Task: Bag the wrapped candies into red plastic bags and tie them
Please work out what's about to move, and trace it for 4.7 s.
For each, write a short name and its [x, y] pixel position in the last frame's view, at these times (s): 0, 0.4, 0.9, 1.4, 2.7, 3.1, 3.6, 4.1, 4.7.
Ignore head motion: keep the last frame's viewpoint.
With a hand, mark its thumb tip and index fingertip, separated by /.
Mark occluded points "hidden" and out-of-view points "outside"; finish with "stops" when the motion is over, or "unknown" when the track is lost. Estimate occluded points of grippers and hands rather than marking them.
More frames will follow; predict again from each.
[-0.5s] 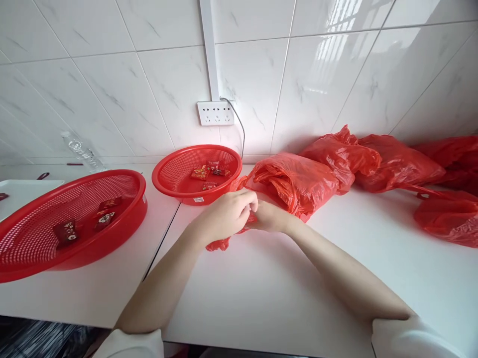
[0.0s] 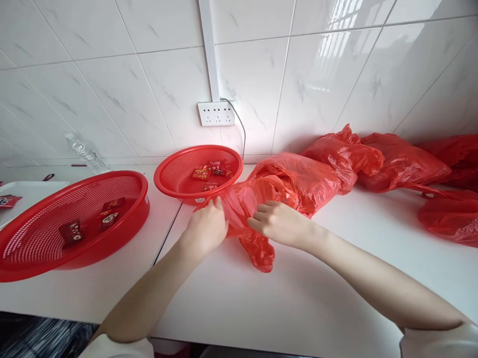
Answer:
red plastic bag: [248, 217] [242, 194] [243, 231] [244, 244] [234, 239] stops
small red plastic basket: [199, 174] [199, 174] [199, 174] [199, 174] [199, 174] [195, 177] [201, 160] [214, 158] [204, 157]
red candy packet with white print: [210, 186] [210, 186] [210, 186] [210, 186] [210, 186] [210, 186] [210, 186] [229, 183] [233, 182]
left hand: [222, 221]/[219, 209] [245, 221]/[245, 234] [232, 243]/[225, 241] [235, 260]/[229, 250] [214, 252]/[231, 225] [197, 192]/[210, 201] [209, 207]/[206, 206] [223, 215]/[225, 212] [214, 209]/[213, 210]
right hand: [264, 217]/[263, 227] [269, 212]/[266, 223] [259, 237]/[262, 247] [267, 246]/[257, 239] unknown

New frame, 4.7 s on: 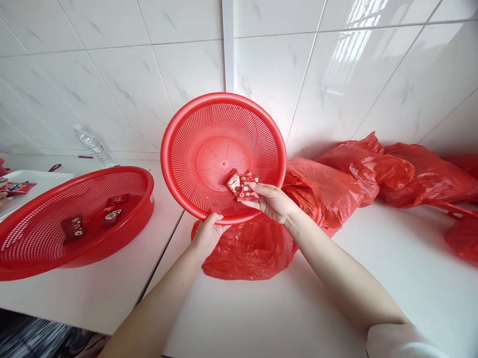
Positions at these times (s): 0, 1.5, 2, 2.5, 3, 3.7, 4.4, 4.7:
small red plastic basket: [223, 159] [217, 155] [204, 153] [214, 155] [203, 152] [205, 149] [244, 158] [242, 152]
red candy packet with white print: [249, 187] [234, 237] stops
red candy packet with white print: hidden [251, 187] [246, 242] stops
small dark wrapped candy: [229, 176] [229, 176] [229, 176] [235, 193] [242, 215] [229, 227] stops
red and yellow candy packet: [234, 183] [234, 183] [234, 183] [234, 183] [234, 183] [234, 183] [234, 183] [240, 196]
left hand: [224, 215]/[223, 215] [218, 213]/[218, 213] [212, 210]/[213, 210] [217, 212]/[223, 208] [211, 209]/[217, 205] [212, 210]/[213, 207] [229, 221]/[232, 216] [228, 221]/[228, 223]
right hand: [250, 185]/[246, 184] [255, 195]/[252, 173] [245, 214]/[243, 213] [238, 220]/[230, 206] [241, 212]/[240, 216] [246, 200]/[240, 199] [243, 214]/[237, 188] [247, 206]/[243, 194]

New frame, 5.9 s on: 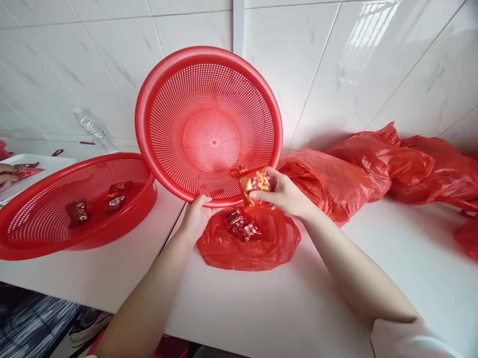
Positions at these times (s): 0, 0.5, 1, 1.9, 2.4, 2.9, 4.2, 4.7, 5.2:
small red plastic basket: [209, 128] [210, 128] [255, 132] [233, 132] [236, 133] [232, 133] [215, 131] [213, 135] [280, 75]
large red plastic basket: [77, 205] [77, 205] [77, 205] [77, 205] [77, 205] [77, 205] [77, 205] [77, 205] [55, 210]
red and yellow candy packet: [255, 184] [236, 232] stops
small orange-red wrapped candy: [239, 170] [239, 170] [254, 188] [249, 189] [248, 192] [242, 187] [247, 214] [236, 251] [236, 251]
left hand: [212, 198]/[216, 195] [212, 198]/[210, 199] [228, 209]/[227, 214] [222, 203]/[227, 194] [223, 204]/[228, 197] [222, 205]/[225, 201] [214, 200]/[213, 201] [206, 198]/[212, 197] [156, 189]/[148, 173]
right hand: [253, 196]/[249, 182] [255, 193]/[251, 193] [257, 192]/[254, 185] [252, 192]/[245, 187] [251, 190]/[244, 189] [262, 223]/[248, 216] [252, 214]/[239, 210] [257, 194]/[255, 168] [317, 152]/[331, 140]

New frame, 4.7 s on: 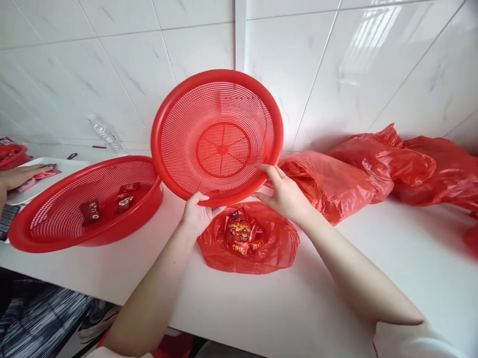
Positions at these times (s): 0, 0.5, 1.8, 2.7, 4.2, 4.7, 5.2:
red plastic bag: [249, 241] [249, 241] [249, 241] [249, 241] [262, 212] [248, 213] [240, 199]
small red plastic basket: [217, 138] [278, 84] [213, 162] stops
large red plastic basket: [88, 203] [77, 206] [4, 266] [79, 199] stops
left hand: [210, 197]/[216, 196] [164, 188]/[157, 174] [216, 192]/[216, 183] [201, 193]/[206, 181] [293, 208]/[293, 184] [267, 173]/[271, 201] [259, 184]/[260, 181]
right hand: [259, 193]/[256, 168] [315, 153]/[329, 142] [132, 251]/[144, 223] [164, 276]/[157, 268] [280, 184]/[273, 161] [274, 185]/[259, 172] [275, 207]/[271, 205]

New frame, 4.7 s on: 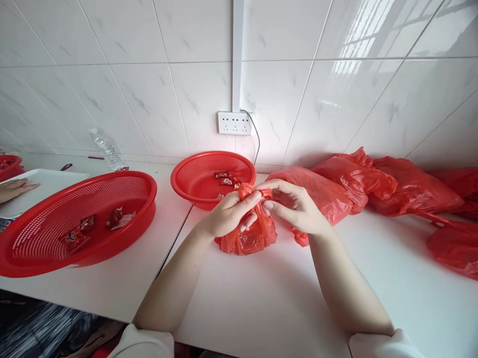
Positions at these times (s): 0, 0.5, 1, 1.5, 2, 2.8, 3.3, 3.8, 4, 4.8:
red plastic bag: [248, 225] [240, 214] [253, 220] [255, 216] [263, 227] [418, 281] [441, 236] stops
red bag stuffed with plastic bags: [312, 195] [312, 195] [312, 195] [312, 195] [312, 195] [312, 195] [312, 195] [308, 187] [312, 184] [315, 181]
left hand: [262, 192]/[265, 214] [255, 199]/[256, 197] [245, 195]/[259, 191] [218, 207]/[215, 222] [220, 217]/[221, 208] [225, 215]/[226, 215] [269, 218]/[273, 218] [279, 191]/[279, 178] [281, 187]/[282, 173] [280, 187]/[279, 191]
right hand: [267, 202]/[256, 190] [269, 219]/[265, 217] [258, 193]/[245, 187] [292, 195]/[279, 195] [276, 234]/[268, 204] [437, 266]/[430, 264] [381, 188]/[372, 186] [293, 200]/[290, 199] [306, 204]/[305, 198] [318, 193]/[312, 190]

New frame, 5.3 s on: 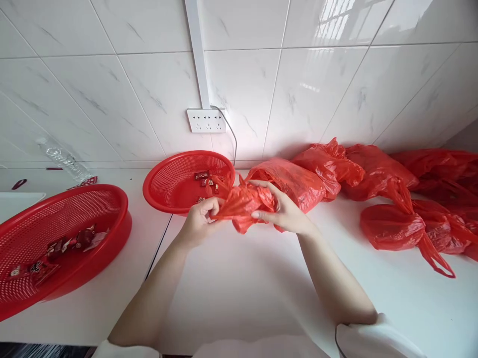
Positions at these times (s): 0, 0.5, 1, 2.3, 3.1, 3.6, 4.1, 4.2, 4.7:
red plastic bag: [240, 204] [240, 230] [238, 252] [239, 245] [240, 235] [241, 242] [234, 243] [234, 241] [234, 239]
left hand: [227, 218]/[207, 218] [209, 237]/[209, 241] [211, 255]/[209, 242] [242, 242]/[244, 248] unknown
right hand: [258, 206]/[252, 186] [280, 208]/[274, 199] [247, 249]/[248, 240] [265, 256]/[267, 249] [246, 235]/[243, 237] unknown

